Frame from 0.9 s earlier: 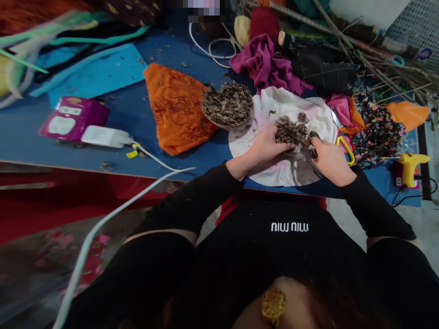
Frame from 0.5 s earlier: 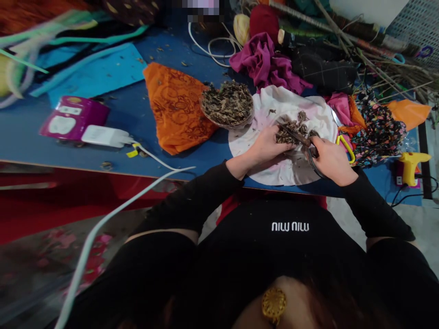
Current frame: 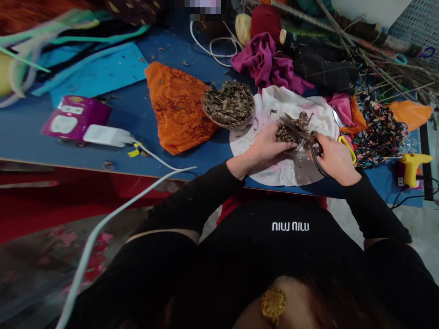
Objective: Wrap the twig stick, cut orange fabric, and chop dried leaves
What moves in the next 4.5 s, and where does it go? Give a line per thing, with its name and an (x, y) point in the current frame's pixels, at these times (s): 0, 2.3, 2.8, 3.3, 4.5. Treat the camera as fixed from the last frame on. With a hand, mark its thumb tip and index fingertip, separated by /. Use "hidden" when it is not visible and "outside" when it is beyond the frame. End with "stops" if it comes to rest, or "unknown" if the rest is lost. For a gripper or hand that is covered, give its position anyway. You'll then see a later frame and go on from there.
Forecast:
dark metal scissors: (308, 142) (321, 148) (314, 153) (309, 156) (309, 151)
right hand: (312, 150)/(314, 141) (320, 154)/(322, 140) (305, 157)/(313, 141) (301, 153)/(307, 143) (307, 152)/(310, 142)

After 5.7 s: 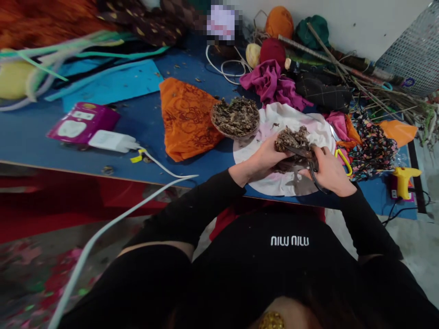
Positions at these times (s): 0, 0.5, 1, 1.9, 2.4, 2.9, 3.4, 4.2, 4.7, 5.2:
left hand: (297, 154)/(295, 142) (300, 153)/(294, 145) (299, 158)/(294, 147) (298, 159)/(292, 156) (296, 154)/(292, 138) (294, 157)/(285, 127) (293, 145)/(293, 137) (297, 155)/(286, 153) (291, 155)/(285, 153) (284, 155)/(283, 153)
right hand: (302, 167)/(311, 149) (307, 162)/(309, 151) (302, 162)/(307, 148) (307, 162)/(306, 156) (305, 156)/(311, 150) (301, 163)/(307, 147) (313, 162)/(314, 156) (308, 162)/(311, 153) (305, 159)/(309, 150) (305, 158)/(308, 152)

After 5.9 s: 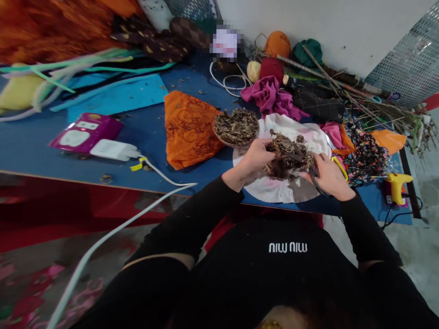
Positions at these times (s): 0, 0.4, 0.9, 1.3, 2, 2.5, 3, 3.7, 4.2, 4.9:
dark metal scissors: (313, 173) (308, 174) (307, 174) (302, 174) (301, 172) (310, 163) (306, 171) (304, 173) (303, 172) (301, 170)
left hand: (288, 157)/(284, 151) (289, 159)/(283, 156) (287, 160)/(282, 159) (284, 159)/(282, 158) (280, 160)/(281, 158) (288, 154)/(284, 146) (285, 151)/(281, 141) (284, 151)/(280, 143) (287, 154)/(283, 147) (288, 158)/(283, 151)
right hand: (301, 170)/(310, 156) (307, 170)/(307, 165) (307, 167)/(306, 163) (303, 166)/(303, 160) (298, 165)/(302, 158) (296, 163)/(307, 156) (294, 171)/(306, 157) (304, 167)/(304, 162) (301, 166)/(303, 162) (298, 165)/(301, 162)

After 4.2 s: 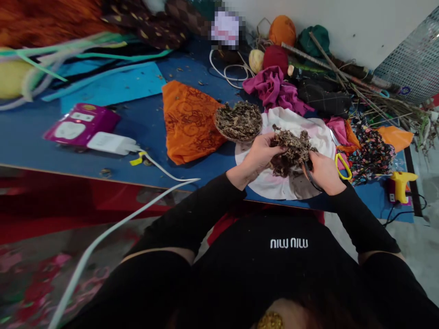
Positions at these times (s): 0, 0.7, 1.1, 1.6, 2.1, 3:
dark metal scissors: (306, 168) (304, 166) (317, 170) (309, 171) (309, 172) (304, 167)
left hand: (290, 150)/(287, 143) (291, 154)/(286, 147) (287, 142)/(284, 133) (289, 145)/(281, 137) (290, 144)/(283, 144) (289, 149)/(284, 148)
right hand: (304, 163)/(306, 158) (301, 161)/(304, 159) (303, 163)/(316, 154) (296, 164)/(308, 157) stops

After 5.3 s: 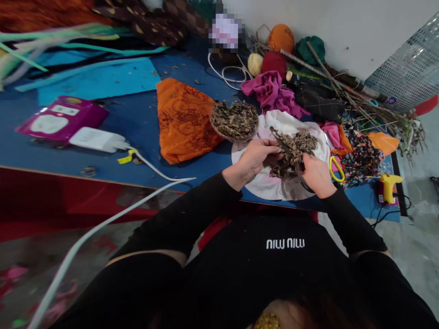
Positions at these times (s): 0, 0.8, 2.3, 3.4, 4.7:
dark metal scissors: (295, 164) (311, 171) (320, 166) (322, 166) hidden
large clump of dried leaves: (234, 120) (234, 120) (234, 120) (256, 114) (260, 119)
right hand: (301, 165)/(301, 162) (315, 167)/(318, 145) (321, 171)/(326, 160) (325, 177)/(332, 164) (271, 134)/(269, 136)

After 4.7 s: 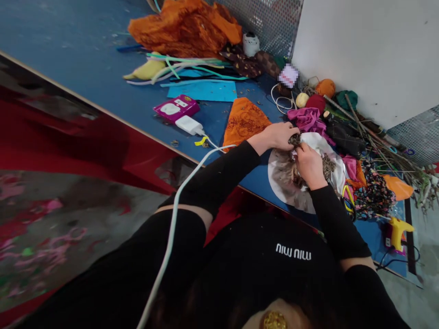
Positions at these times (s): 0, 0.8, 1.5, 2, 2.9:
large clump of dried leaves: (293, 140) (290, 138) (284, 124) (286, 112) (331, 167)
left hand: (291, 146)/(298, 135) (288, 142)/(294, 133) (285, 116)/(276, 105) (276, 102)/(273, 85) (336, 185)/(344, 160)
right hand: (299, 154)/(296, 154) (296, 155)/(291, 155) (297, 154)/(293, 153) (314, 140)/(303, 136) (347, 161)/(328, 149)

